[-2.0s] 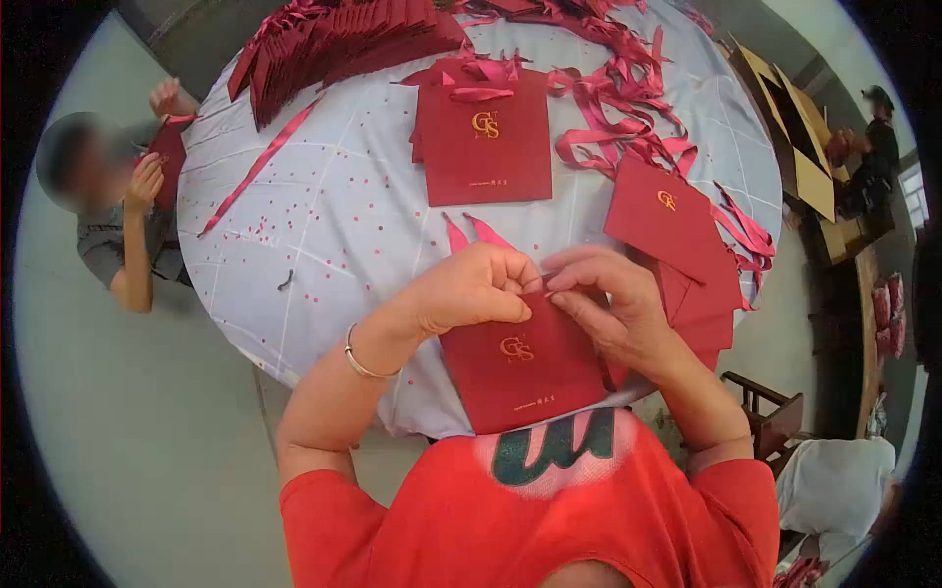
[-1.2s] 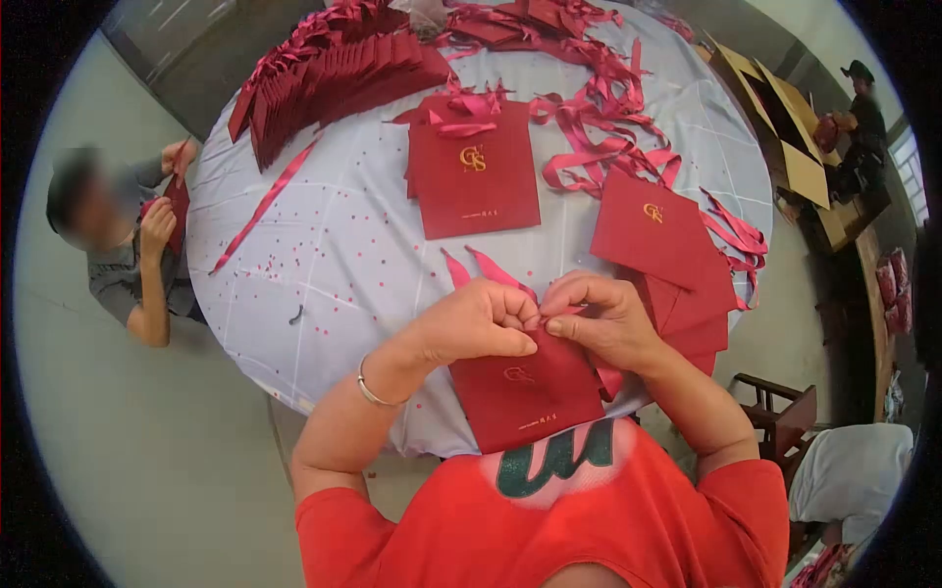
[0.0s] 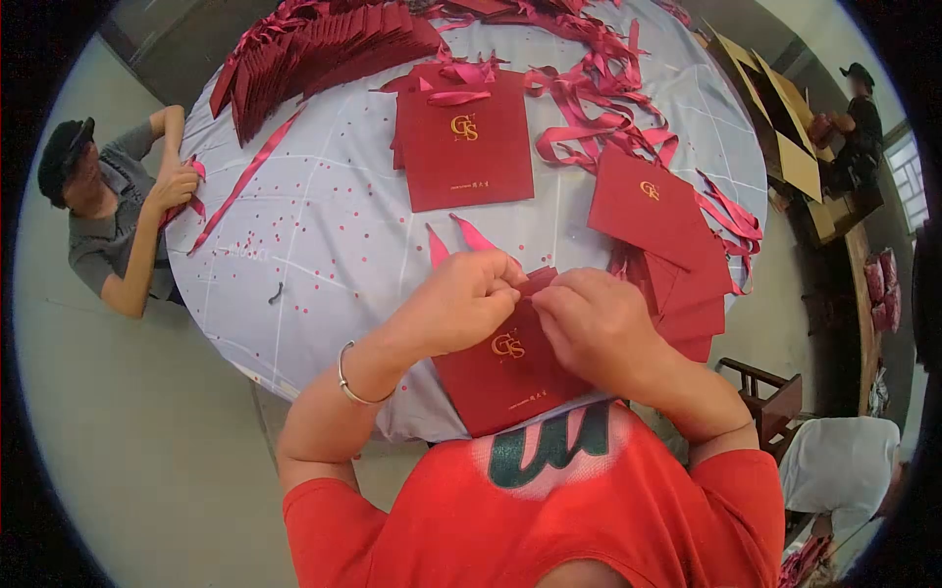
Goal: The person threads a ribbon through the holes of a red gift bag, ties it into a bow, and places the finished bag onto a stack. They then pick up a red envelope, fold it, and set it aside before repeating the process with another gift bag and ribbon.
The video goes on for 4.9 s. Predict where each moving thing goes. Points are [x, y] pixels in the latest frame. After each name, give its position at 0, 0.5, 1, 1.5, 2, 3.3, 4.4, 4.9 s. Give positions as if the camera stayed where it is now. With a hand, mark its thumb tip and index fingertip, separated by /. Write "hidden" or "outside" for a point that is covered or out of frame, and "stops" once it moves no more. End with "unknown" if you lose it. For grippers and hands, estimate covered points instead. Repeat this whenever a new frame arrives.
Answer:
red gift bag with gold logo: [511, 360] [511, 370] [521, 379] [523, 381] [524, 382] [519, 373] stops
pink satin ribbon: [536, 298] [594, 368] [576, 325] [579, 325] [580, 328] [560, 286] [553, 272] [585, 309]
left hand: [509, 295]/[517, 293] [508, 298]/[513, 290] [531, 315]/[520, 300] [533, 317]/[521, 307] [535, 319]/[522, 308] [532, 310]/[523, 294] [528, 304]/[523, 292] [526, 302]/[521, 293]
right hand: [546, 314]/[548, 306] [533, 306]/[538, 292] [536, 274]/[532, 262] [530, 289]/[528, 282] [531, 302]/[519, 293] [475, 200]/[476, 192] [572, 293]/[583, 264] [627, 317]/[649, 243]

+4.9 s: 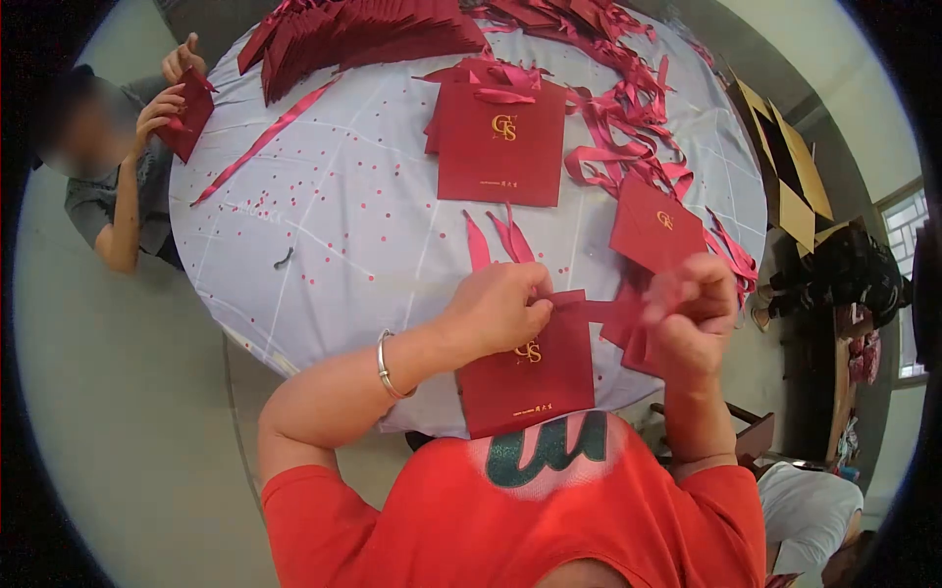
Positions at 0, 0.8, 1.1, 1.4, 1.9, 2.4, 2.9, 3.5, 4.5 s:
red gift bag with gold logo: [527, 370] [527, 364] [533, 359] [535, 357] [540, 360] [543, 359] [546, 360] [537, 360] [520, 365]
pink satin ribbon: [618, 312] [545, 284] [552, 282] [551, 282] [549, 282] [549, 276] stops
left hand: [543, 304]/[538, 295] [508, 305]/[521, 296] [497, 311]/[520, 297] [496, 315]/[503, 313] [512, 319]/[517, 318] [519, 318]/[521, 317] [533, 317]/[519, 321] [514, 299]/[514, 305] [513, 303]/[513, 306]
right hand: [655, 323]/[682, 261] [565, 306]/[561, 287] [572, 303]/[570, 289] [572, 299]/[571, 287] [568, 299]/[568, 289] [559, 305]/[560, 291] [558, 308]/[560, 293] [565, 321]/[559, 300] [542, 322]/[548, 314]

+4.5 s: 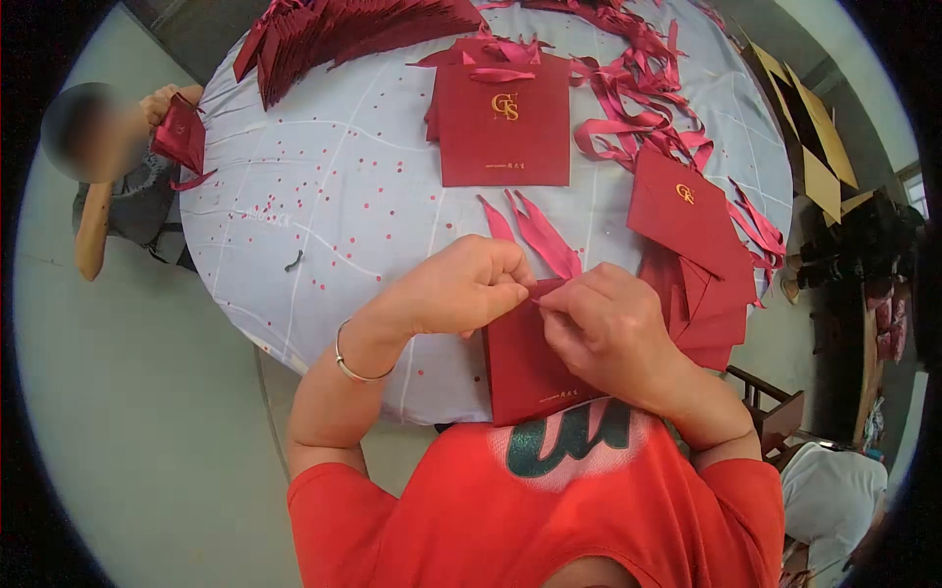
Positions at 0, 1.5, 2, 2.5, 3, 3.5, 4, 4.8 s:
red gift bag with gold logo: [533, 359] [566, 357] [568, 355] [565, 355] [566, 352] [553, 348] [557, 348] [548, 355]
pink satin ribbon: [565, 266] [582, 303] [565, 329] [554, 328] [550, 303] [548, 293] [549, 290] [537, 296]
left hand: [522, 294]/[523, 297] [519, 311]/[509, 293] [522, 310]/[536, 290] [520, 309]/[524, 290] [521, 312]/[519, 297] [522, 292]/[481, 294] [526, 303]/[502, 285] [513, 238]/[500, 204]
right hand: [553, 315]/[557, 307] [537, 309]/[512, 290] [598, 249]/[598, 235] [534, 273]/[553, 273] [524, 206]/[544, 208] [609, 314]/[626, 287] [590, 271]/[598, 243] [564, 276]/[581, 260]

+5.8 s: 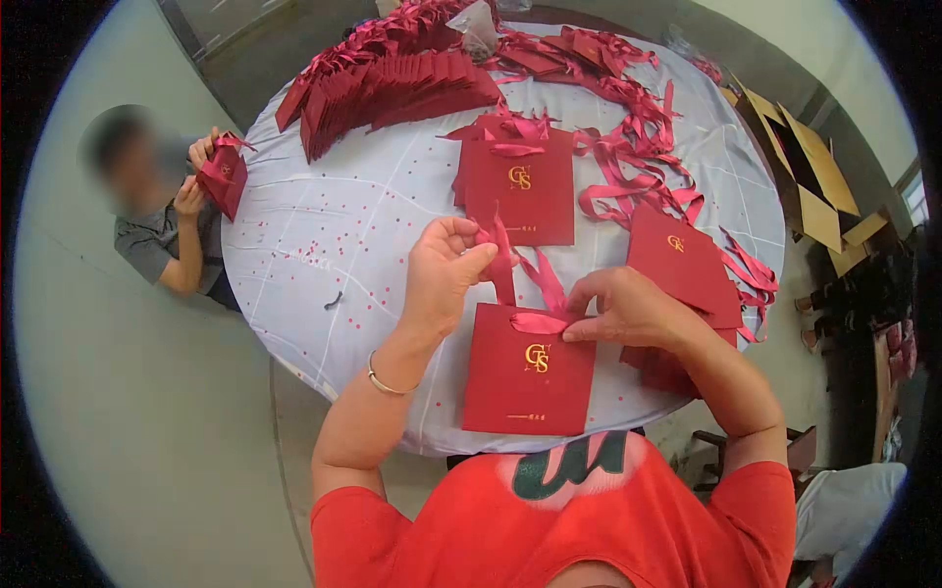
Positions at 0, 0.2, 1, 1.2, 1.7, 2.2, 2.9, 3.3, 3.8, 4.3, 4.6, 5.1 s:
red gift bag with gold logo: [530, 369] [508, 343] [524, 212] stops
pink satin ribbon: [536, 322] [525, 300] [511, 165] stops
red gift bag with gold logo: [674, 257] [674, 257] [674, 257] [674, 257] [676, 258] [699, 246] [608, 268] [595, 278] [566, 351] [530, 367] stops
left hand: [487, 244]/[473, 227] [460, 224]/[447, 206] [466, 234]/[443, 207] [492, 269]/[465, 214] [512, 254]/[466, 207] [512, 248]/[484, 207] [522, 262]/[524, 257] [517, 261]/[517, 254] [524, 274]/[530, 270] [526, 325]/[506, 323] [528, 326]/[512, 323] [529, 329]/[520, 324]
right hand: [570, 329]/[579, 308] [572, 317]/[575, 304] [586, 176]/[589, 166] [663, 233]/[669, 216] [678, 308]/[690, 276] [736, 247]/[742, 240] [671, 243]/[663, 246] [655, 262]/[648, 266] [634, 422]/[615, 397] [574, 438]/[562, 422] [646, 258]/[645, 249] [600, 232]/[603, 220]

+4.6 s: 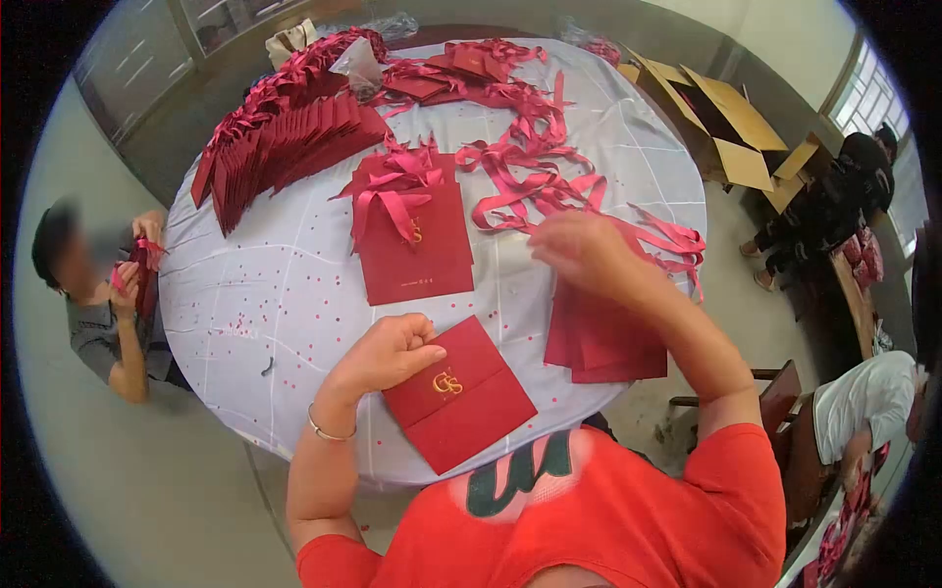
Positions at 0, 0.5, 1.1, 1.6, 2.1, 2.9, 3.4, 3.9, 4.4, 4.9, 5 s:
pink satin ribbon: [493, 212] [489, 215] [503, 311] [512, 309] [495, 336] [532, 399] [534, 398] [536, 396] stops
left hand: [439, 352]/[424, 353] [442, 355]/[433, 352] [445, 349]/[440, 350] [446, 349]/[445, 352] [445, 359]/[459, 347] [445, 373]/[454, 361] [451, 381]/[458, 367] [456, 367]/[461, 358] stops
right hand: [539, 259]/[537, 250] [492, 244]/[494, 232] [534, 300]/[534, 292] [488, 230]/[503, 227] [494, 324]/[495, 313] [473, 351]/[471, 341] [472, 357]/[468, 346] [479, 333]/[474, 325] [477, 341]/[473, 332] unknown

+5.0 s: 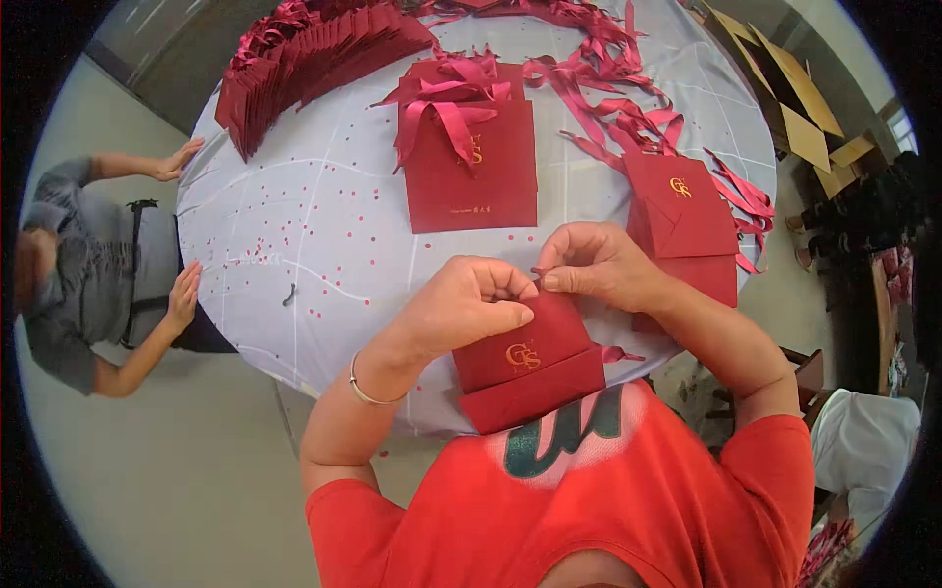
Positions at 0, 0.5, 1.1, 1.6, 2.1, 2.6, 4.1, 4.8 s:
pink satin ribbon: [614, 354] [616, 356] [613, 355] [613, 353] [613, 351] [616, 351] [615, 343] [585, 284]
left hand: [527, 316]/[534, 305] [520, 326]/[532, 316] [516, 304]/[528, 299] [516, 300]/[528, 301] [518, 305]/[528, 298] [527, 318]/[535, 306] [526, 307]/[534, 299] [533, 317]/[542, 304]
right hand: [547, 288]/[543, 276] [552, 292]/[546, 277] [546, 271]/[543, 263] [547, 263]/[542, 259] [542, 269]/[538, 262] [539, 280]/[534, 276] [575, 285]/[575, 271] [563, 292]/[563, 277]

